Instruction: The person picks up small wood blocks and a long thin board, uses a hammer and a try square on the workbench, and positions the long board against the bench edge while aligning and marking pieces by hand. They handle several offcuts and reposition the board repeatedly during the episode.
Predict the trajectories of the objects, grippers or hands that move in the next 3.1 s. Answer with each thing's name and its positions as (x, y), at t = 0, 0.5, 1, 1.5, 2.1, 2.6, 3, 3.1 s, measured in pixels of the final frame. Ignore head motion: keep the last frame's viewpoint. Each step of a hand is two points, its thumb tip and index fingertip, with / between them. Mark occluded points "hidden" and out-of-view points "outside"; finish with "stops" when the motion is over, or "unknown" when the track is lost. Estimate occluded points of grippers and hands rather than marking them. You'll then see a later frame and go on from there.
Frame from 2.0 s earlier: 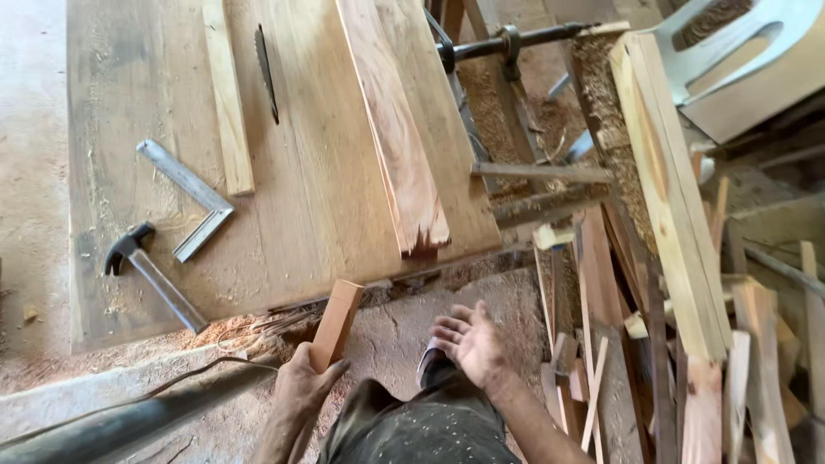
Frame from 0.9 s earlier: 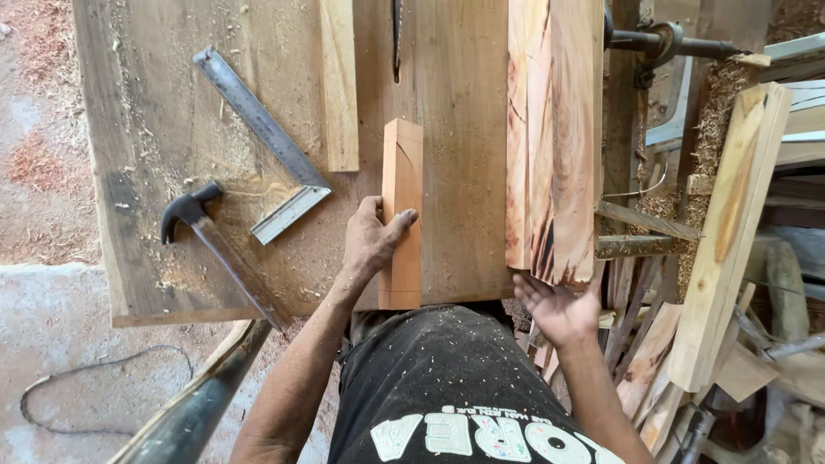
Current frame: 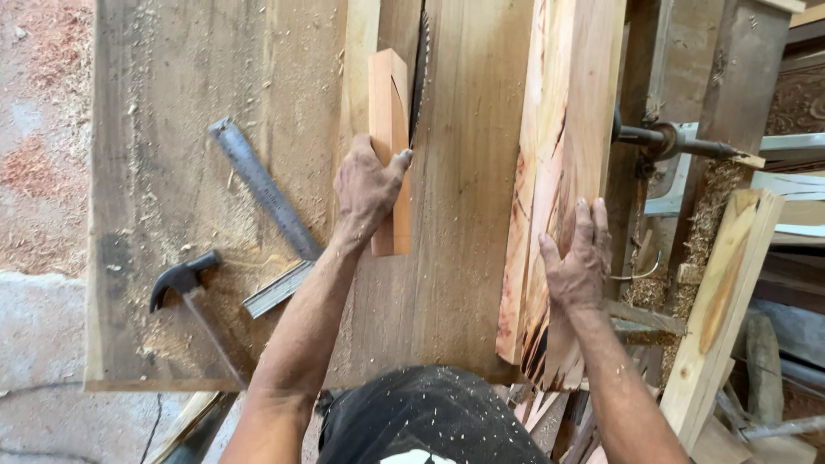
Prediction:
short reddish wood block: (391, 148) (408, 83) (407, 85) (402, 161) stops
claw hammer: (206, 316) (206, 316) (206, 316) (206, 316) (204, 310) (269, 287) (346, 279) (350, 280)
left hand: (408, 153)/(378, 153) (415, 102)/(386, 69) (408, 93)/(392, 64) (229, 244)/(221, 236) (256, 348)/(226, 350) (303, 332)/(296, 321) (365, 322)/(357, 319) (366, 324)/(357, 329)

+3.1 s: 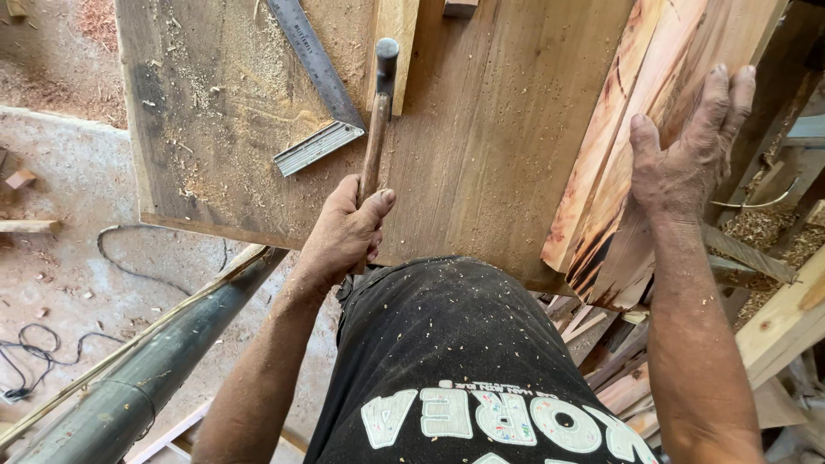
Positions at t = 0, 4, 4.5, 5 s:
right hand: (645, 136)/(723, 76) (629, 161)/(716, 106) (635, 158)/(725, 101) (608, 122)/(688, 74)

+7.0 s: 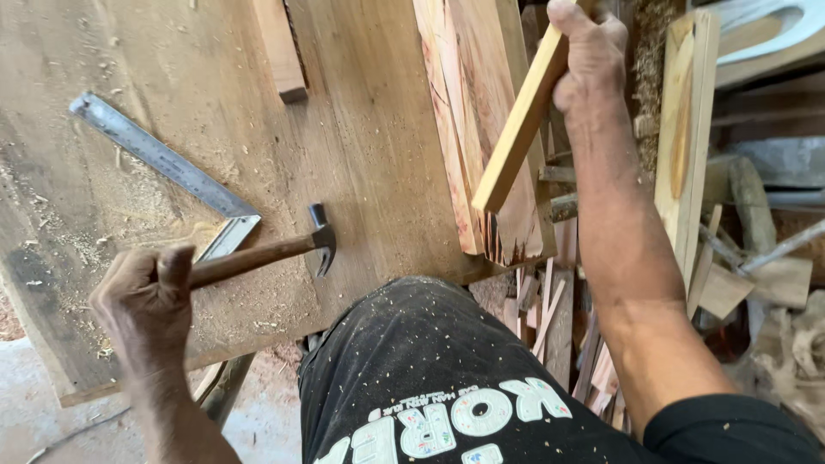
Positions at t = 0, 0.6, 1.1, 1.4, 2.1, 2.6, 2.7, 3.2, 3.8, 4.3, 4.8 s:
claw hammer: (251, 258) (285, 277) (325, 272) (401, 213) (411, 201) (460, 181) (484, 191) (468, 195) (480, 186) (477, 229) (372, 182)
long thin pale board: (535, 97) (512, 133) (499, 139) (524, 135) (541, 134) (539, 136) (538, 136) (536, 131) (531, 128) (524, 133) (551, 144)
left hand: (190, 241)/(183, 270) (284, 307)/(262, 290) (340, 294)/(324, 286) (399, 240)/(387, 244) (428, 216)/(418, 194) (442, 223)/(425, 210) (454, 222)/(437, 205) (461, 214)/(440, 199) (450, 217)/(428, 212) (458, 217)/(434, 213) (379, 205)/(370, 214)
right hand: (553, 7)/outside (560, 62)/(573, 78) (571, 73)/(579, 89) (578, 84)/(584, 97) (588, 93)/(590, 105) (587, 96)/(590, 109) (586, 97)/(589, 110) (582, 94)/(587, 108) (581, 87)/(586, 98) (577, 84)/(584, 100) (596, 71)/(602, 71)

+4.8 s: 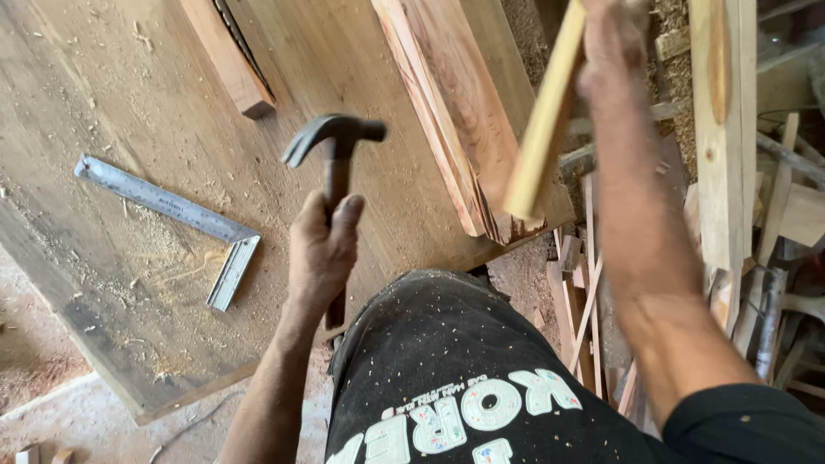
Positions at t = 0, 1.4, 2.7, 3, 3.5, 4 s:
short reddish wood block: (226, 54) (226, 54) (226, 54) (226, 54) (220, 42) (241, 63)
claw hammer: (336, 187) (404, 143) (349, 232) (321, 261) stops
long thin pale board: (554, 90) (490, 123) (441, 88) (293, 101) (204, 94) (247, 106)
left hand: (354, 206)/(350, 216) (430, 146)/(403, 138) (366, 240)/(355, 238) (330, 178)/(323, 159) (192, 95)/(169, 101) (225, 79)/(176, 57)
right hand: outside (542, 144)/(542, 106) (411, 92)/(409, 92) (226, 81)/(245, 95) (249, 90)/(263, 56) (265, 102)/(277, 101)

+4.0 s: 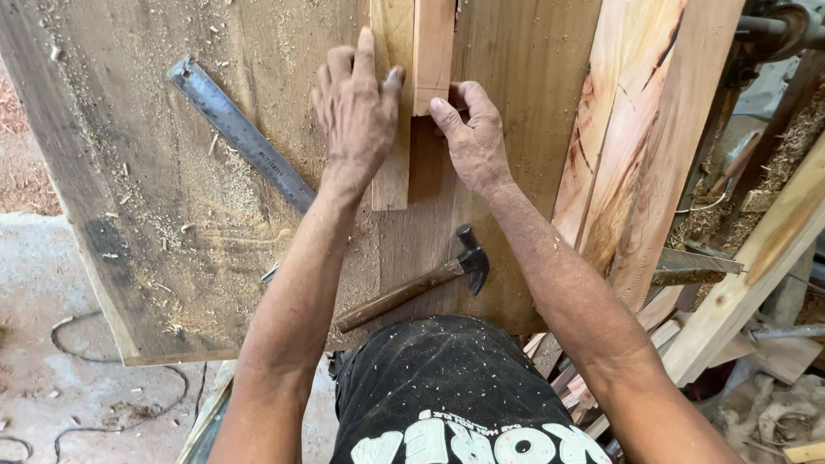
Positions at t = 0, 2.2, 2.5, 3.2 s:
short reddish wood block: (434, 49) (427, 95) stops
long thin pale board: (392, 77) (390, 140) (390, 140) (392, 88)
left hand: (405, 54)/outside (410, 245)/(397, 230) (434, 299)/(418, 266) (416, 196)/(379, 158)

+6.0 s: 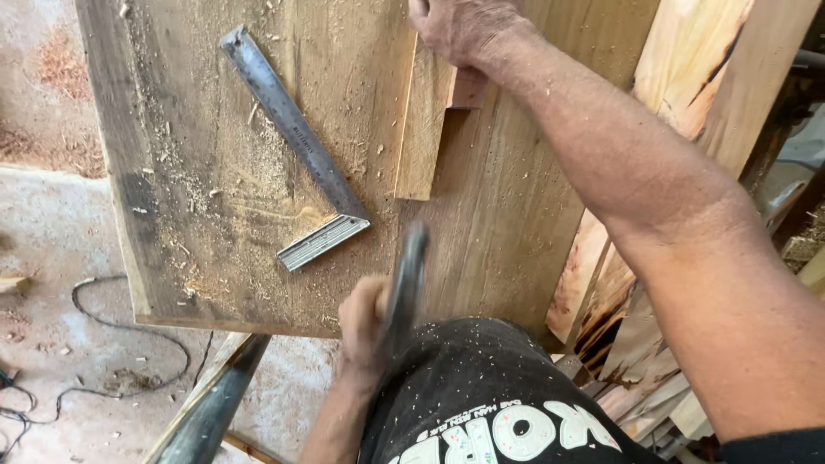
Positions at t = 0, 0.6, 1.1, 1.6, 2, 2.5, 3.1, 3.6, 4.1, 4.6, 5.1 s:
short reddish wood block: (468, 85) (468, 85) (468, 85) (468, 85) (468, 85) (468, 85) (468, 85) outside outside (537, 246) (532, 259)
claw hammer: (402, 294) (364, 226) (345, 27) outside outside outside outside (346, 260) (356, 282) (340, 278) (390, 231)
long thin pale board: (424, 101) (421, 100) (428, 52) (431, 39) (435, 33) (437, 25) outside (426, 17) stops
left hand: (406, 273)/(391, 270) (392, 250)/(374, 252) (371, 93)/(359, 90) outside outside outside outside (364, 269)/(363, 277) (374, 290)/(366, 296) (355, 291)/(348, 289) (382, 253)/(391, 212)

